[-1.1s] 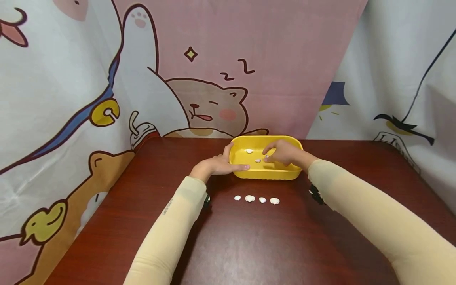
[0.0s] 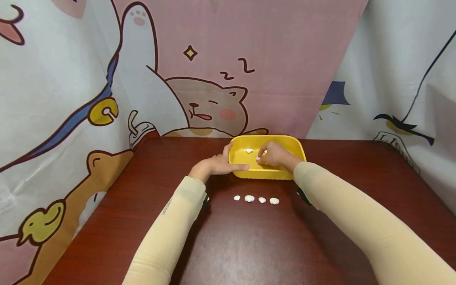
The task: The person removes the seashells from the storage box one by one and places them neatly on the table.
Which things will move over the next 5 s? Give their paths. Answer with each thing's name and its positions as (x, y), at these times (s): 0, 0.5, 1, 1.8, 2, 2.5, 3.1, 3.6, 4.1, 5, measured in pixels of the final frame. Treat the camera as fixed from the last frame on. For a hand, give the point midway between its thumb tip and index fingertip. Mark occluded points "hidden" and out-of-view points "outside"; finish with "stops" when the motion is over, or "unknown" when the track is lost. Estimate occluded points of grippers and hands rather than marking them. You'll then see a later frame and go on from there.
small white seashell: (259, 159) (259, 157) (259, 155) (276, 164) (283, 175) (287, 194) (289, 201) stops
right hand: (264, 161) (265, 160) (266, 158) (282, 168) (288, 177) (293, 197) (295, 205) (295, 205) (294, 205) (301, 156)

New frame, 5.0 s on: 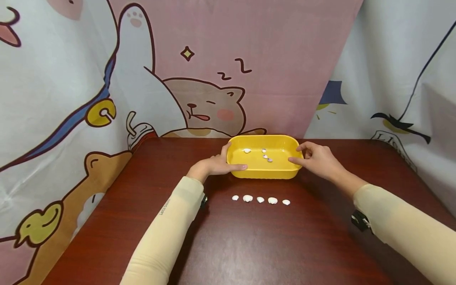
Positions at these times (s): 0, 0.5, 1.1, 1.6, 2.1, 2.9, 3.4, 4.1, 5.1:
large white seashell: (247, 150) (247, 150) (247, 150) hidden hidden (255, 152) (257, 155) (256, 154) (256, 143)
left hand: (242, 154) (242, 154) (244, 154) (255, 142) (259, 152) (259, 155) (260, 158) (262, 157) (262, 147)

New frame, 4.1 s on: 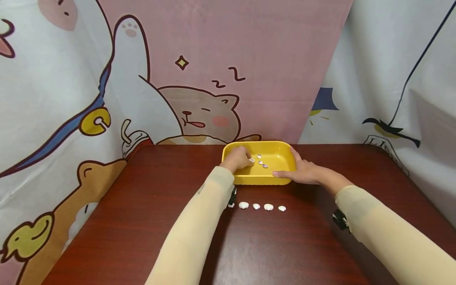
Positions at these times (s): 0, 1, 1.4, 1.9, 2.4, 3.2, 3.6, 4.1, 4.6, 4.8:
large white seashell: (252, 160) (250, 149) (244, 153) (233, 189) (237, 217) (231, 220) stops
left hand: (257, 162) (256, 152) (249, 156) (239, 195) (242, 221) (235, 225) (239, 223) (233, 226) stops

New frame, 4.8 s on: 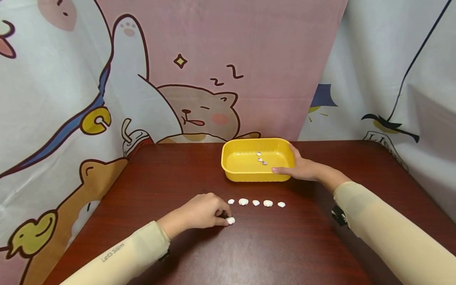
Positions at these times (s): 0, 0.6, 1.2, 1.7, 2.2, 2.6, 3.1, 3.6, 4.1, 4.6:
small white seashell: (260, 160) (260, 160) (260, 160) (260, 160) (260, 160) (260, 160) (260, 160) (260, 160) (259, 148) (252, 157)
left hand: (234, 223) (235, 218) (255, 160) (266, 159) (268, 158) (265, 161) (265, 163) (265, 163) (265, 151) (257, 159)

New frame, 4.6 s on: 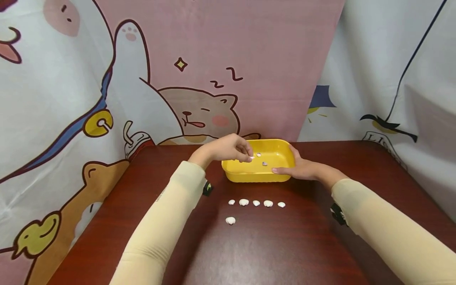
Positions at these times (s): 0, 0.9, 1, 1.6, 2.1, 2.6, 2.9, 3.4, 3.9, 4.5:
small white seashell: (252, 158) (245, 185) (244, 187) (245, 207) (244, 218) stops
left hand: (256, 160) (252, 182) (252, 183) (255, 204) (254, 215) (250, 219) stops

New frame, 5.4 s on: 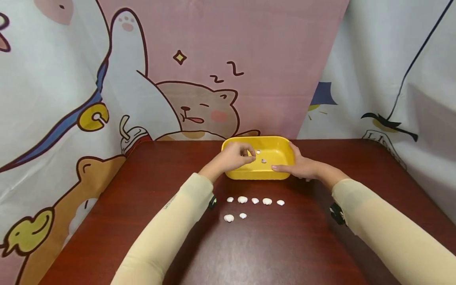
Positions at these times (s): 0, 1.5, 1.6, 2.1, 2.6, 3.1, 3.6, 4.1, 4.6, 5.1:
small purple-white seashell: (264, 161) (264, 162) (264, 162) (265, 157) (260, 154) (257, 174) (259, 202) (260, 215) stops
left hand: (260, 161) (270, 163) (270, 164) (271, 160) (266, 160) (263, 179) (265, 205) (266, 220) stops

